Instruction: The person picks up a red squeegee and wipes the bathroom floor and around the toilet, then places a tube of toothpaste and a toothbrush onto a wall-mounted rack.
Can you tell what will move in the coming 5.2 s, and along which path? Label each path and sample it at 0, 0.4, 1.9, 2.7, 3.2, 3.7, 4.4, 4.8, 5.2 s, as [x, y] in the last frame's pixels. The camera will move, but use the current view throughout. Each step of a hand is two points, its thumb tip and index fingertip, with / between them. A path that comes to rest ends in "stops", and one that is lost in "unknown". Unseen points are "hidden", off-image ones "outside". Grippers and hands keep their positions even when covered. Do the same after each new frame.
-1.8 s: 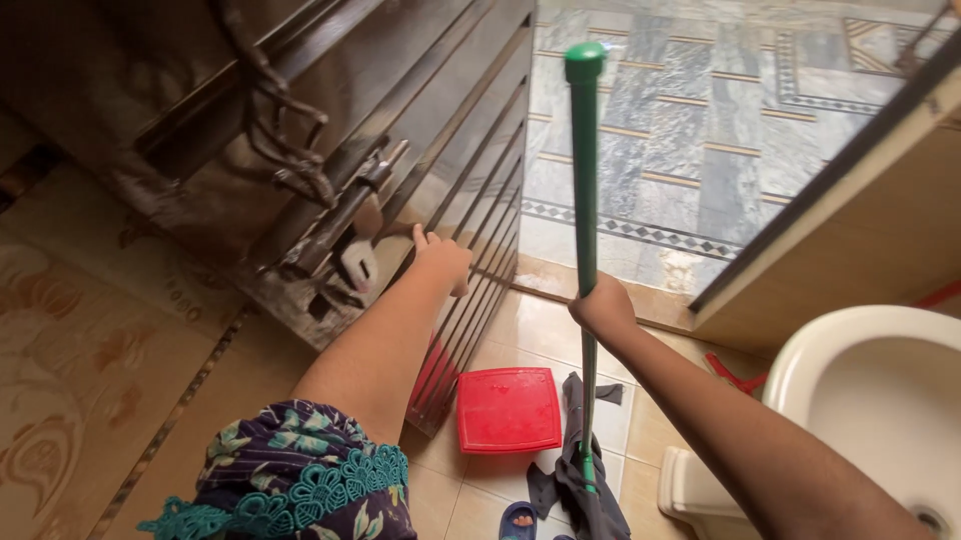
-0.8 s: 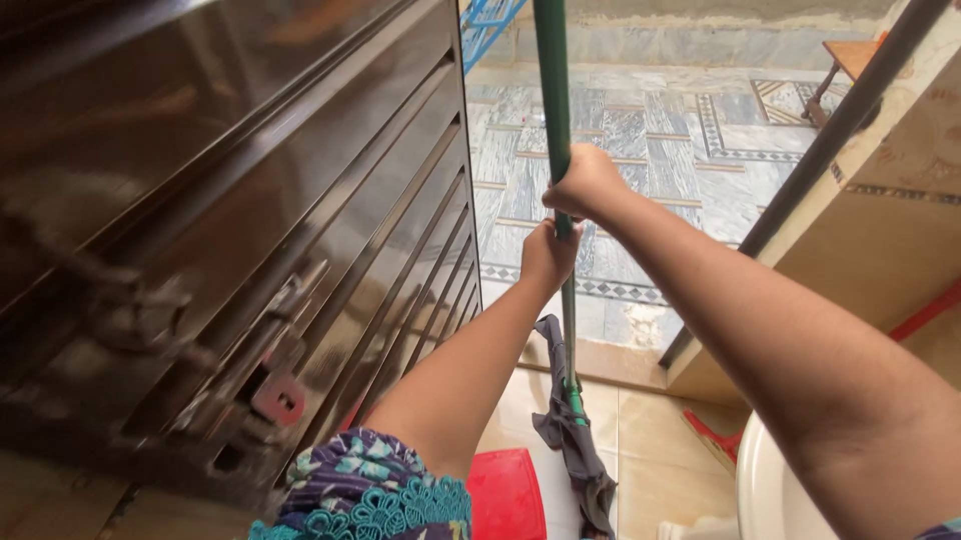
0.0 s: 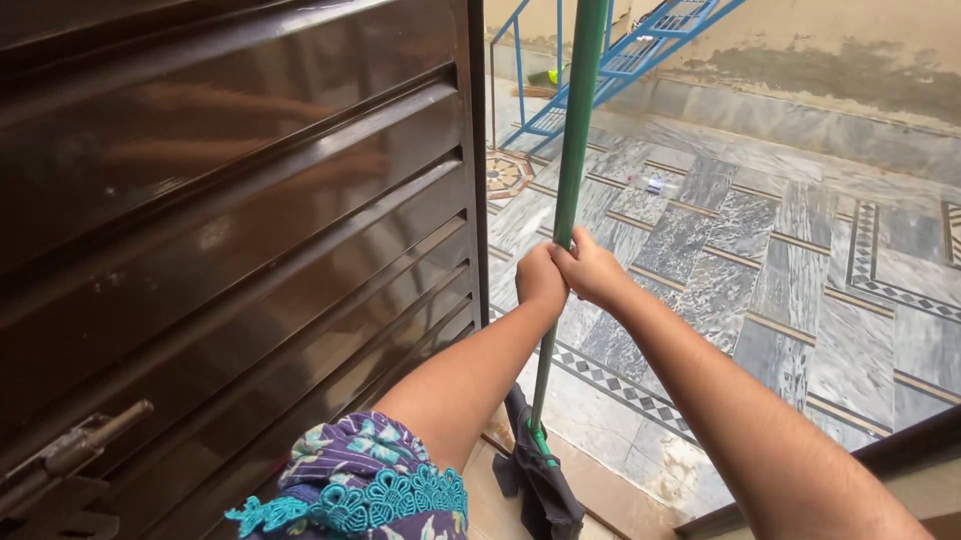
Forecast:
green-handled mop with dark cloth: [559, 278] [563, 235] [579, 113] [554, 98] [559, 125] [558, 134] [560, 129] [571, 128] [571, 128]
left hand: [560, 251]/[564, 258] [568, 196]/[571, 201] [572, 81]/[572, 85] [539, 80]/[531, 77] [528, 103]/[526, 110] [530, 126]/[532, 142] [529, 113]/[525, 122] [558, 119]/[556, 124] [578, 140]/[570, 143]
right hand: [548, 248]/[563, 244] [563, 185]/[573, 178] [575, 71]/[580, 68] [541, 70]/[539, 62] [534, 82]/[530, 89] [532, 99]/[523, 105] [536, 102]/[522, 109] [557, 116]/[550, 123] [585, 126]/[570, 130]

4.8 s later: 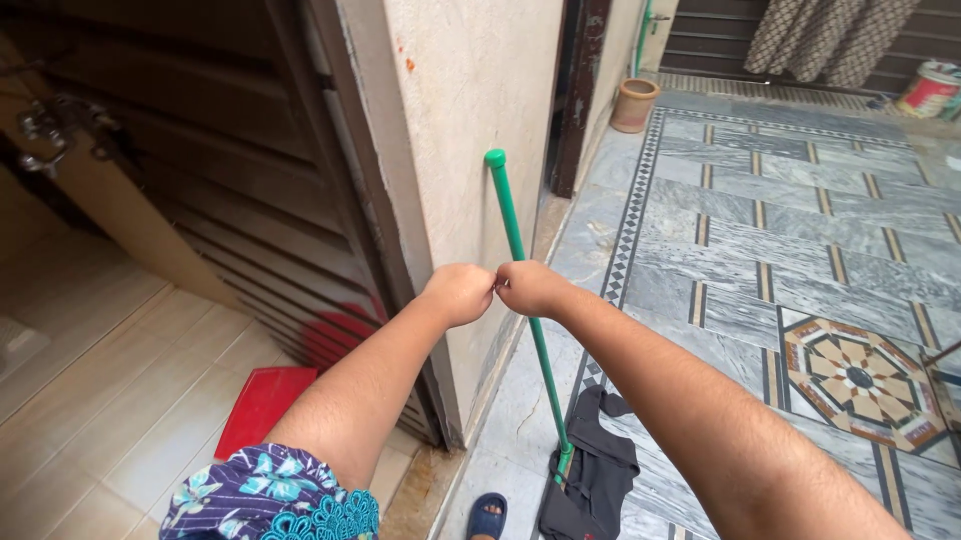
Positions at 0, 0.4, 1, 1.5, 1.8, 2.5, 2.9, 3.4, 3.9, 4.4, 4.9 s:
left hand: [483, 291]/[483, 293] [374, 323]/[375, 315] [142, 341]/[137, 344] outside outside outside outside outside outside outside outside
right hand: [502, 288]/[500, 285] [391, 323]/[388, 304] [167, 334]/[167, 308] [41, 305]/[38, 283] [2, 269]/outside outside outside outside outside outside outside

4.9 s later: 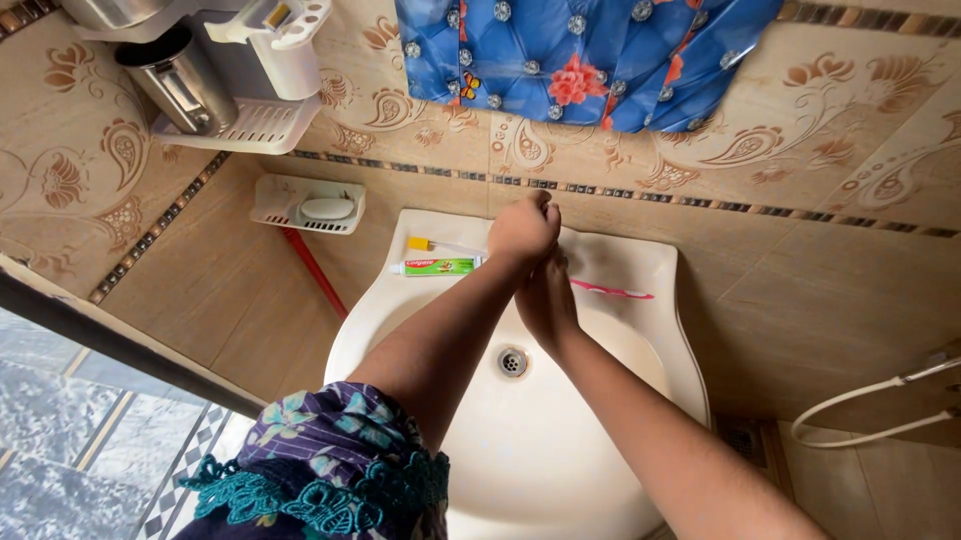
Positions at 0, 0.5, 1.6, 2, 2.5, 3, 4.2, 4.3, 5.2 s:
red floor squeegee: [315, 273] [315, 273] [291, 346] [286, 340] [287, 343] [261, 367] outside outside outside
left hand: [553, 206]/[546, 200] [410, 264]/[401, 249] [241, 295]/[242, 239] [246, 297]/[247, 236] [257, 292]/[244, 271] [250, 318]/[235, 310] [295, 496]/[277, 486] [315, 508]/[295, 502] outside
right hand: [507, 253]/[523, 224] [397, 304]/[384, 258] [260, 328]/[261, 310] [261, 323]/[262, 308] [262, 326]/[265, 312] [255, 343]/[261, 315] [333, 521]/[329, 424] [340, 530]/[337, 430] outside

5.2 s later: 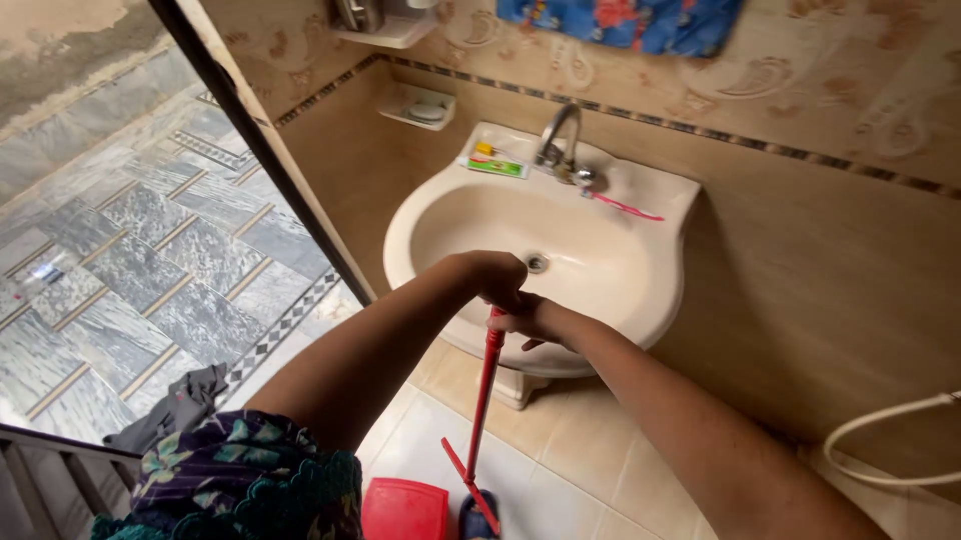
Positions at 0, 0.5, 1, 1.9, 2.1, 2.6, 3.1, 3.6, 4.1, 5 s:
red floor squeegee: [482, 397] [685, 404] [870, 454] outside outside outside [938, 450] [825, 421] [849, 482] outside
left hand: [514, 311]/[495, 300] [725, 341]/[704, 322] outside/[929, 392] outside outside outside [898, 401]/[873, 403] [819, 390]/[798, 383] [905, 435]/[880, 422] outside
right hand: [490, 324]/[492, 315] [694, 368]/[690, 346] [876, 414]/[883, 430] outside outside outside [843, 409]/[850, 403] [759, 394]/[757, 394] [820, 436]/[819, 444] outside

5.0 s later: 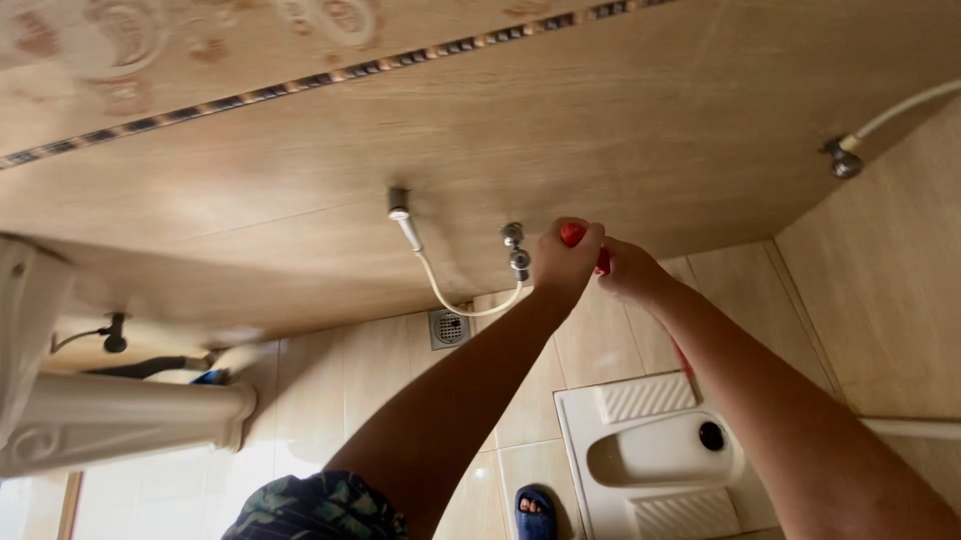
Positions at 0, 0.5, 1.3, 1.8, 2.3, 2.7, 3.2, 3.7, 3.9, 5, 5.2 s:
red floor squeegee: [605, 266] [684, 280] [575, 289] [561, 345] [557, 319] [592, 318] [585, 370] [498, 434] [483, 448] outside outside
left hand: [597, 228]/[584, 236] [650, 278]/[652, 273] [574, 285]/[567, 285] [554, 301]/[546, 304] [591, 264]/[576, 268] [588, 301]/[577, 300] [579, 347]/[563, 344] [529, 398]/[515, 390] [520, 414]/[506, 405] outside outside
right hand: [604, 275]/[592, 264] [637, 288]/[645, 284] [540, 304]/[543, 298] [515, 328]/[518, 316] [539, 276]/[533, 274] [553, 318]/[553, 302] [542, 361]/[549, 351] [481, 407]/[491, 407] [469, 422]/[472, 414] outside outside

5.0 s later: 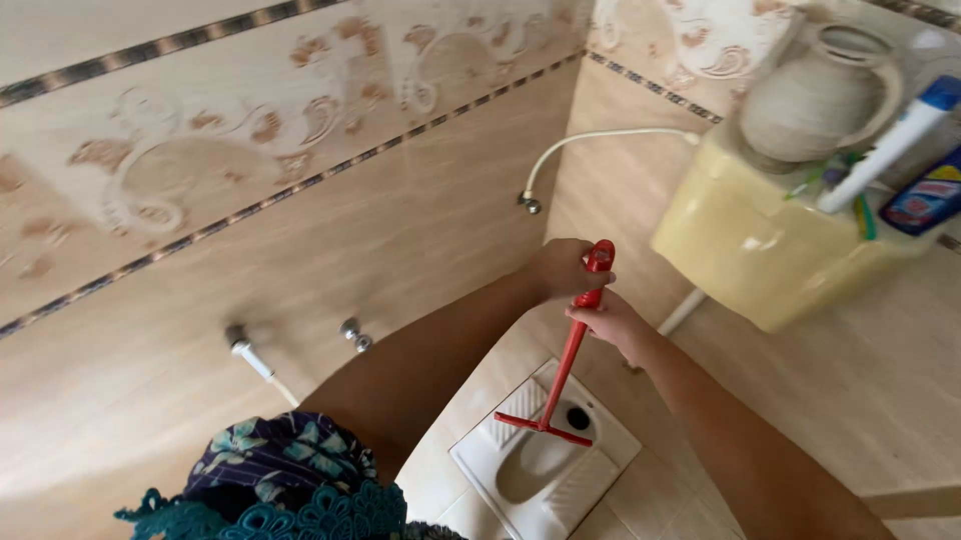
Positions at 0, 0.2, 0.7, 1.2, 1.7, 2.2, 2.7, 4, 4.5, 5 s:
red floor squeegee: [571, 353] [598, 302] [678, 268] [695, 323] [776, 361] [774, 297] [788, 292] outside [664, 505] [785, 380]
left hand: [612, 283]/[594, 267] [652, 237]/[639, 226] [682, 238]/[720, 226] [700, 355]/[719, 354] [730, 365]/[739, 369] [763, 316]/[760, 322] [752, 319]/[760, 319] [634, 539]/outside [651, 524]/[654, 532] [762, 407]/[760, 411]
right hand: [570, 310]/[571, 311] [603, 262]/[607, 264] [702, 235]/[706, 255] [736, 289]/[738, 303] [808, 321]/[796, 339] [785, 298]/[791, 299] [771, 294]/[784, 296] [680, 514]/[676, 521] [690, 500]/[687, 518] [787, 374]/[797, 385]

